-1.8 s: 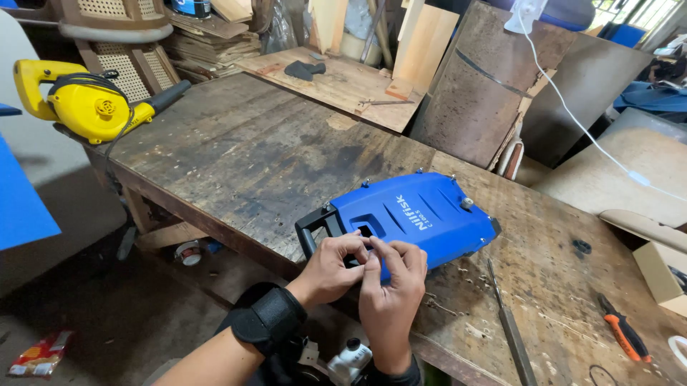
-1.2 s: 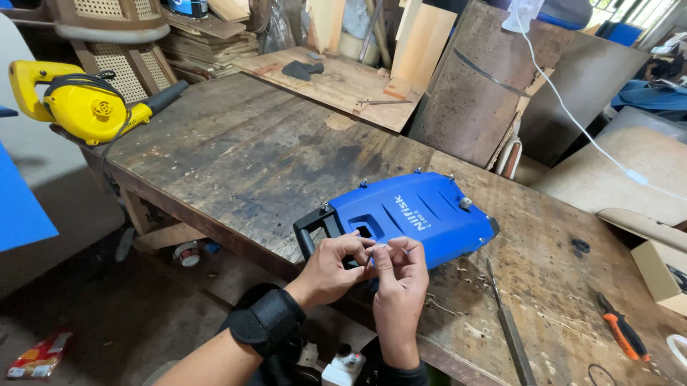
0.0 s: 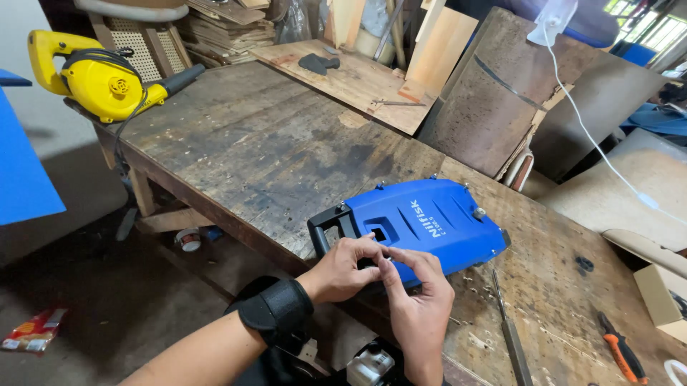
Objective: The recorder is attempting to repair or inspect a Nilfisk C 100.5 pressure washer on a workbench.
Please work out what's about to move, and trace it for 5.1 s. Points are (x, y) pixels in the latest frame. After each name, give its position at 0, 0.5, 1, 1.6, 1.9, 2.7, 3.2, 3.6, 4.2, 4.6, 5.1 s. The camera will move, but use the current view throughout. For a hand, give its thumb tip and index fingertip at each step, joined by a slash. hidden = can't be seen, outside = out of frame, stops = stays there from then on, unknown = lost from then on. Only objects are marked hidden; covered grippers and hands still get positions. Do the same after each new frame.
small metal hex key: (383, 255) (391, 258) (378, 248) (384, 251) (387, 252) (396, 254) (440, 257) (454, 255) (447, 258) (448, 265) (457, 269)
left hand: (381, 271)/(378, 270) (384, 273)/(374, 273) (386, 271)/(392, 263) (384, 275)/(388, 267) (384, 271)/(377, 273) (384, 276)/(376, 271) (388, 274)/(379, 271) (376, 274)/(386, 271) (382, 272)/(390, 258) (390, 288)/(391, 260) (379, 288)/(392, 249)
right hand: (385, 262)/(391, 251) (404, 253)/(400, 240) (378, 258)/(381, 246) (394, 259)/(386, 257) (394, 256)/(397, 245) (391, 256)/(401, 243) (440, 259)/(452, 251) (456, 255)/(466, 248) (450, 255)/(459, 248) (456, 257)/(463, 249) (466, 257)/(474, 251)

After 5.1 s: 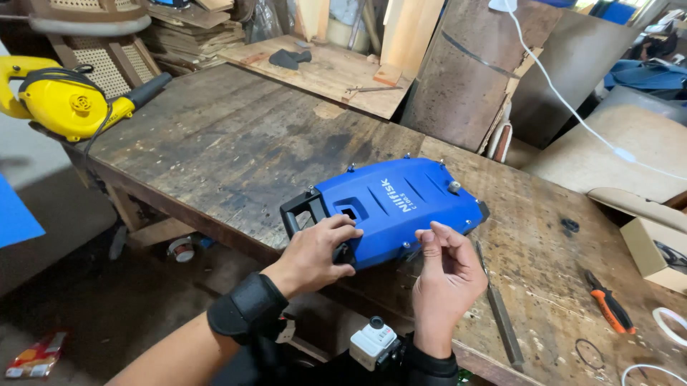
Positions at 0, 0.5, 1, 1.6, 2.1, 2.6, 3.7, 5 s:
blue Nilfisk pressure washer: (389, 211) (400, 210) (403, 204) (409, 211) (407, 215) (398, 221) (405, 219) (405, 219)
small metal hex key: (420, 244) (439, 244) (443, 239) (442, 240) (428, 240) (424, 239) (384, 216) (384, 220)
left hand: (351, 274)/(360, 234) (312, 221)/(337, 193) (349, 222)/(366, 191) (399, 209)/(401, 178) (405, 210)/(399, 191) (403, 225)/(398, 203) (367, 227)/(380, 224) (380, 239)/(381, 234)
right hand: (427, 232)/(434, 225) (449, 232)/(457, 226) (454, 226)/(461, 221) (450, 227)/(455, 223) (433, 236)/(434, 232) (429, 234)/(430, 230) (396, 218)/(388, 216) (391, 218)/(387, 214)

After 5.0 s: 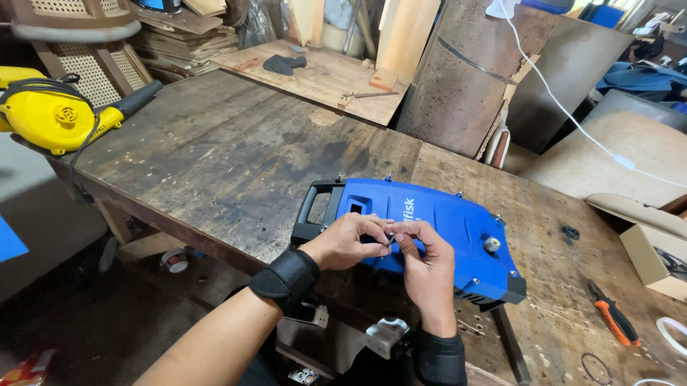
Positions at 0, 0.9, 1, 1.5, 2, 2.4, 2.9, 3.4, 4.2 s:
right hand: (398, 234)/(394, 230) (383, 244)/(395, 234) (383, 243)/(395, 233) (392, 239)/(392, 230) (410, 252)/(400, 241) (403, 242)/(393, 236) (398, 232)/(387, 232) (390, 244)/(393, 233) (391, 238)/(385, 228)

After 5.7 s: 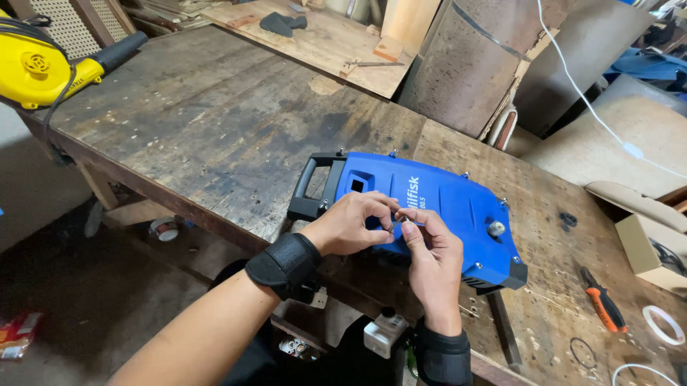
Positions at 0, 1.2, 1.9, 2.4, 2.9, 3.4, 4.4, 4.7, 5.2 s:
left hand: (389, 240)/(382, 233) (394, 245)/(388, 232) (393, 241)/(382, 233) (393, 243)/(396, 234) (391, 242)/(393, 230) (391, 240)/(387, 228) (391, 239)/(394, 222) (391, 238)/(390, 228) (392, 237)/(385, 229)
right hand: (405, 223)/(401, 213) (416, 217)/(399, 216) (407, 213)/(412, 218) (397, 221)/(406, 207) (399, 216)/(420, 222) (401, 217)/(416, 211) (394, 219)/(406, 214) (393, 220)/(409, 219) (395, 220)/(402, 211)

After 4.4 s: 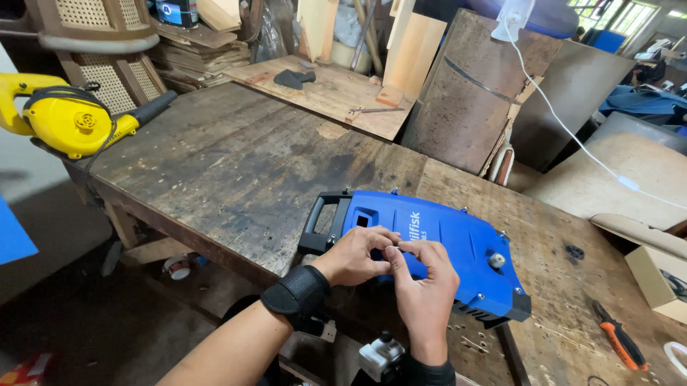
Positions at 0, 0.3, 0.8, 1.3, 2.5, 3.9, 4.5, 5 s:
left hand: (392, 269)/(394, 253) (392, 267)/(391, 258) (392, 267)/(387, 260) (394, 268)/(385, 262) (390, 269)/(390, 255) (393, 267)/(393, 256) (397, 273)/(384, 263) (395, 267)/(399, 248)
right hand: (392, 248)/(403, 244) (390, 249)/(405, 248) (393, 249)/(399, 241) (403, 250)/(392, 237) (391, 246)/(405, 241) (390, 249)/(399, 247) (415, 245)/(416, 235) (389, 249)/(403, 237)

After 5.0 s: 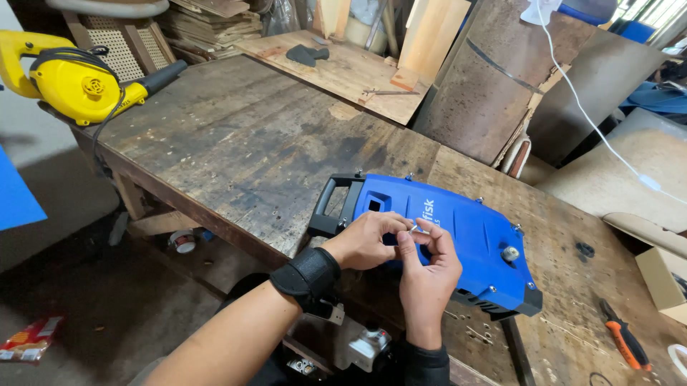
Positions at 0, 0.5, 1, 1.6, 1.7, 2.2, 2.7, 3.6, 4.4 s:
small metal hex key: (419, 229) hidden hidden (414, 234) (414, 237) (417, 233) (422, 229) (404, 229) (408, 236)
left hand: (406, 252)/(411, 232) (406, 255)/(417, 235) (409, 255)/(403, 244) (405, 252)/(409, 243) (406, 252)/(409, 241) (407, 254)/(408, 243) (408, 255)/(397, 246) (413, 254)/(413, 238) (405, 252)/(403, 244)
right hand: (403, 233)/(417, 222) (409, 232)/(401, 232) (412, 230)/(415, 236) (408, 235)/(420, 238) (408, 234)/(416, 235) (411, 234)/(425, 235) (429, 236)/(420, 223) (412, 233)/(408, 224) (405, 238)/(407, 226)

